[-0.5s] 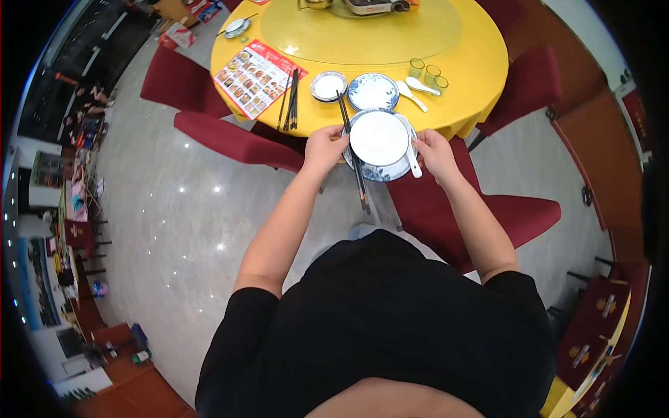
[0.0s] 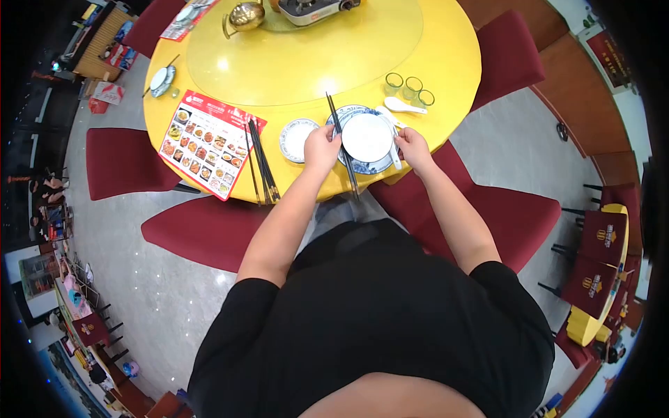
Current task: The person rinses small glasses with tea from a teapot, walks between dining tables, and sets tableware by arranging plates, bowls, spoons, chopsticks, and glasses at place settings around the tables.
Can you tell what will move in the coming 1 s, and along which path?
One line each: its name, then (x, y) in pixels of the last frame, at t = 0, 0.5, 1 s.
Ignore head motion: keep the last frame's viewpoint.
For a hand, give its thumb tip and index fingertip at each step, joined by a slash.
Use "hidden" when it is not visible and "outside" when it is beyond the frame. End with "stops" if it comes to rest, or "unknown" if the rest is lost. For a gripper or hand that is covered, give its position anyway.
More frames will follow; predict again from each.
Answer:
blue and white patterned plate: (367, 146) (350, 126) (344, 128)
white bowl: (367, 137) (350, 119) (342, 123)
white ceramic spoon: (394, 152) (376, 131) (369, 135)
pair of black chopsticks: (343, 146) (329, 124) (322, 128)
left hand: (338, 134)/(332, 127) (322, 119)/(321, 112) (316, 123)/(315, 122)
right hand: (394, 138)/(394, 141) (377, 118)/(377, 121) (368, 123)/(374, 125)

